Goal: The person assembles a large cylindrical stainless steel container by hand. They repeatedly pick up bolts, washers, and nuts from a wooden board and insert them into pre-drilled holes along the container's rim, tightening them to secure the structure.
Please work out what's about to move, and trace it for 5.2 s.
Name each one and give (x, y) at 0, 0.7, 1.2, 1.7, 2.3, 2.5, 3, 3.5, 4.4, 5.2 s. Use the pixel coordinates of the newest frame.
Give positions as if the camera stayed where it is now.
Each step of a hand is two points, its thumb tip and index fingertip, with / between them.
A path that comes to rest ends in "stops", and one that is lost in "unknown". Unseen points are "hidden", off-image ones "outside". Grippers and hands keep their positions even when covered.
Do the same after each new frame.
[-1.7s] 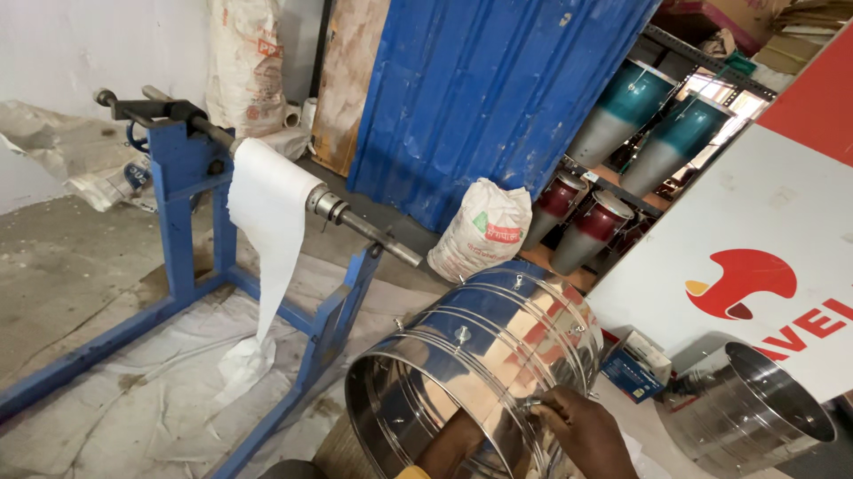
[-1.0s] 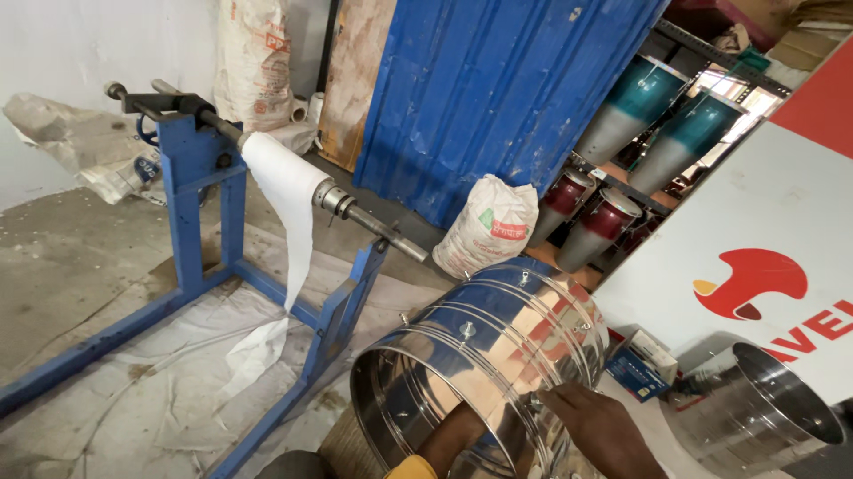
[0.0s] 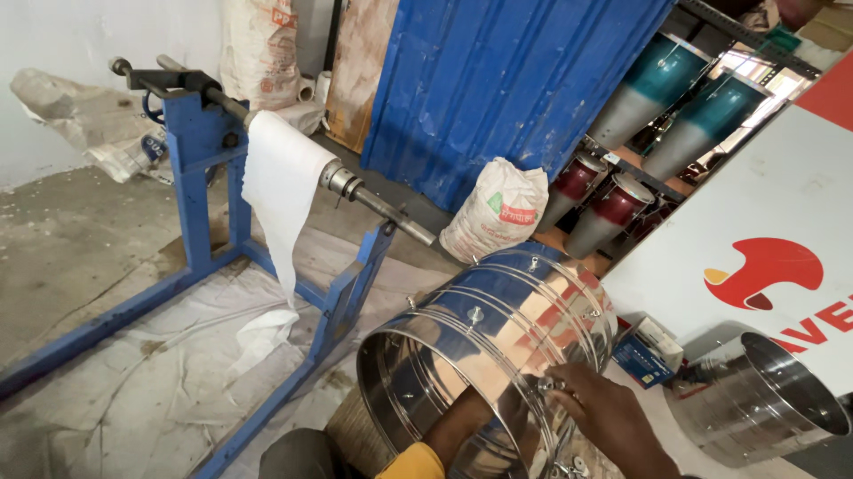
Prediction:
large stainless steel cylinder with bolts: (486, 354) (489, 371) (513, 340) (574, 343) (559, 351) (566, 354) (574, 361) (529, 359) (553, 346) (542, 329)
left hand: (517, 399)/(521, 390) (529, 398)/(530, 383) (521, 436)/(520, 419) (529, 402)/(527, 392) (486, 383)/(481, 368) (501, 384)/(496, 377) (629, 371)/(633, 354) (613, 320)/(616, 323) (570, 377)/(544, 361) (591, 374)/(585, 370)
right hand: (554, 396)/(554, 372) (560, 400)/(560, 388) (598, 432)/(599, 413) outside outside outside/(601, 473) outside outside/(527, 466) outside/(553, 443) (631, 413)/(628, 413)

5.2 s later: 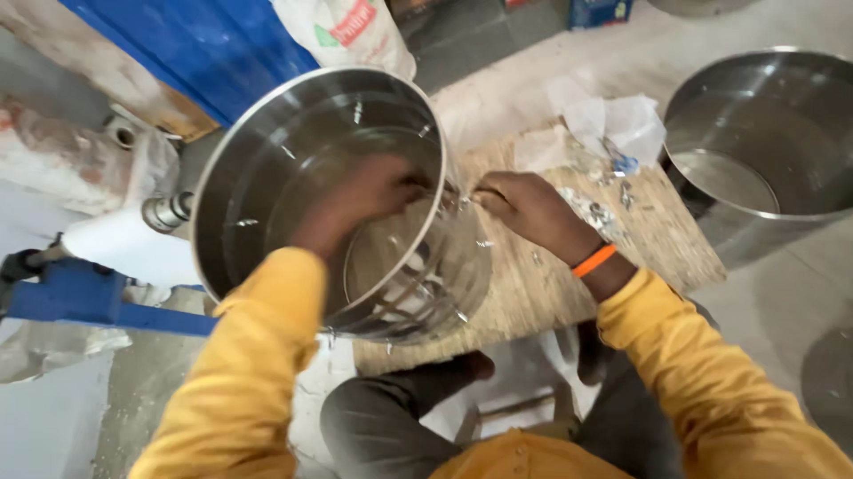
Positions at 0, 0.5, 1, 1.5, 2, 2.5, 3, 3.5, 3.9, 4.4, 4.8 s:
large stainless steel cylinder with bolts: (340, 213) (330, 195) (327, 216) (337, 216) (329, 217) (318, 203) (337, 202) (332, 207) (331, 211) (338, 190) (302, 221)
left hand: (424, 194)/(425, 190) (450, 192)/(451, 194) (441, 213)/(441, 211) (417, 273)/(435, 268) (398, 237)/(406, 227) (322, 280)/(325, 276) (399, 213)/(401, 221) (424, 235)/(425, 236) (403, 230)/(406, 220) (315, 282)/(299, 267) (386, 254)/(359, 272)
right hand: (475, 198)/(479, 196) (466, 184)/(476, 204) (468, 210)/(470, 236) (421, 286)/(429, 304) (425, 272)/(431, 298) (437, 206)/(436, 222) (440, 246)/(446, 247) (435, 248)/(444, 262) (445, 243)/(438, 255) (447, 279)/(451, 267) (427, 268)/(432, 250)

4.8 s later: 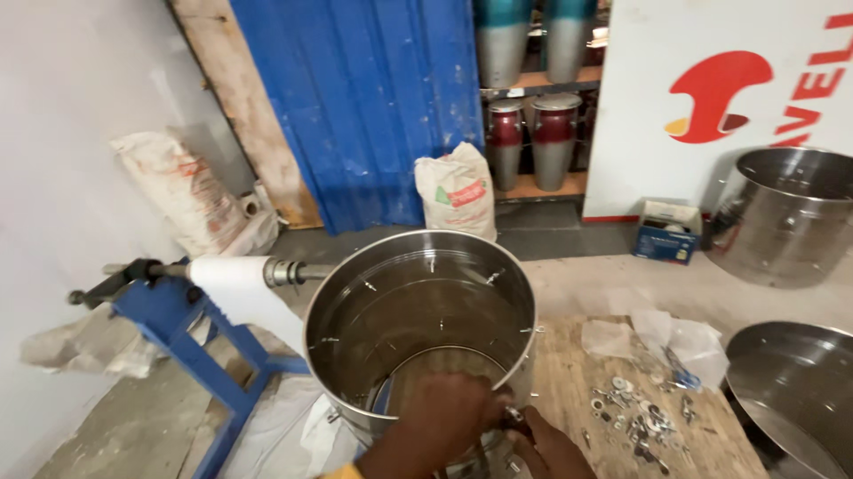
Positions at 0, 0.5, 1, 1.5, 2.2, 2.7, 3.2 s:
large stainless steel cylinder with bolts: (422, 346) (423, 357) (424, 355) (422, 353) (446, 334) (453, 333) (476, 350)
left hand: (507, 406)/(473, 413) (508, 412)/(507, 415) (507, 414)/(509, 415) (518, 414)/(510, 413) (405, 393)/(397, 379) (518, 430)/(479, 439) (546, 419)/(512, 421)
right hand: (515, 432)/(519, 414) (520, 436)/(529, 446) (533, 442)/(539, 432) (533, 442)/(544, 435) (520, 450)/(510, 437) (541, 476)/(540, 446) (548, 456)/(565, 446)

